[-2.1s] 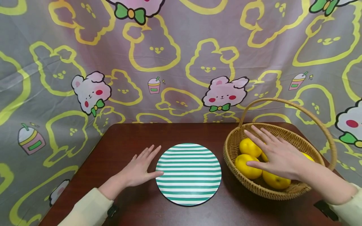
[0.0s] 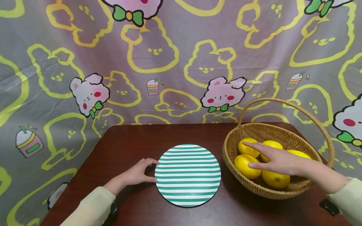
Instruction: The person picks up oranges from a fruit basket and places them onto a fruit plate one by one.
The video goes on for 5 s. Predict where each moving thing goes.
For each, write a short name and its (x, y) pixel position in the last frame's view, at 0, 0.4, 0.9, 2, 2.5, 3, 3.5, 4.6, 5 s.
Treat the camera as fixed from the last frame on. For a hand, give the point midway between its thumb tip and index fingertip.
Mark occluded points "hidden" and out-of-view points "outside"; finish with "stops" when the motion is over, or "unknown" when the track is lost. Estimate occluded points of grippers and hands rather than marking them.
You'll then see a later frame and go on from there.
yellow lemon-like citrus fruit: (248, 166) (248, 166) (248, 166) (248, 166) (250, 172) (247, 169) (248, 165) (243, 157) (226, 167)
right hand: (247, 153) (248, 157) (247, 161) (245, 168) (245, 170) (243, 166) (245, 161) (240, 153) (222, 162)

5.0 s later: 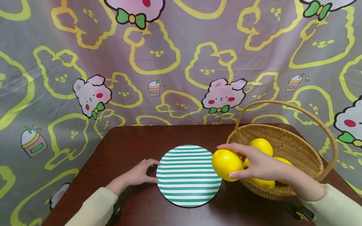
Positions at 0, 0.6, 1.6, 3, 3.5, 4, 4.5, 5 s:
yellow lemon-like citrus fruit: (227, 165) (205, 175) (179, 164) (182, 150) (180, 149) (179, 147) stops
right hand: (224, 161) (200, 172) (176, 162) (179, 147) (178, 146) (180, 145) (181, 144) (181, 141)

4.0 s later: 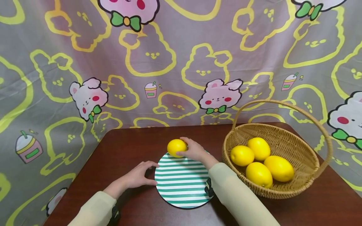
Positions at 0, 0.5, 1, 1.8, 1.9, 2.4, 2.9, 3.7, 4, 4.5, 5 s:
right hand: (178, 146) (179, 145) (179, 142) (184, 141) (185, 141) (194, 144) (215, 143) (232, 138) (236, 139) (240, 145) (239, 154)

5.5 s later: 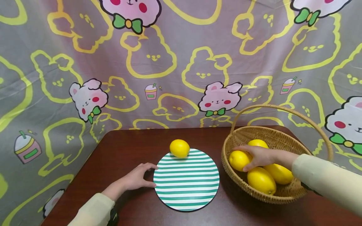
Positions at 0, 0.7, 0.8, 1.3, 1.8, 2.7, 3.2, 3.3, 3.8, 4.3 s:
yellow lemon-like citrus fruit: (240, 161) (240, 156) (239, 155) (238, 150) (238, 145) (214, 164) (198, 172) (196, 171) (187, 168) (177, 164)
right hand: (237, 160) (236, 155) (236, 154) (236, 148) (235, 143) (211, 162) (195, 169) (193, 169) (184, 166) (175, 163)

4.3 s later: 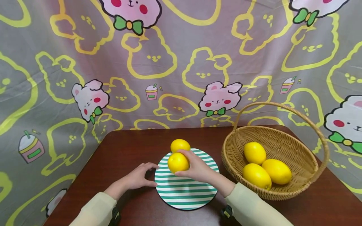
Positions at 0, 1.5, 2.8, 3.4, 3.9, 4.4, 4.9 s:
yellow lemon-like citrus fruit: (178, 163) (171, 165) (169, 165) (169, 165) (169, 167) stops
right hand: (175, 163) (168, 164) (170, 163) (169, 163) (170, 165) (170, 166) (174, 165)

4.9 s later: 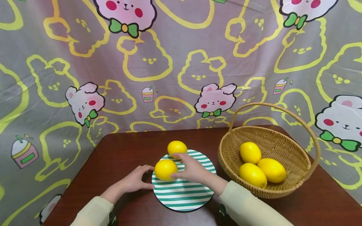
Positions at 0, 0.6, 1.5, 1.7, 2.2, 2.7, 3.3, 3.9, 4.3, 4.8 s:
yellow lemon-like citrus fruit: (253, 176) (253, 176) (253, 176) (253, 176) (253, 176) (253, 176) (252, 176) (251, 176) (251, 172) (249, 165)
right hand: (171, 166) (183, 160) (217, 149) (224, 147) (240, 146) (246, 161) (246, 173) (244, 173) (244, 169) (242, 162)

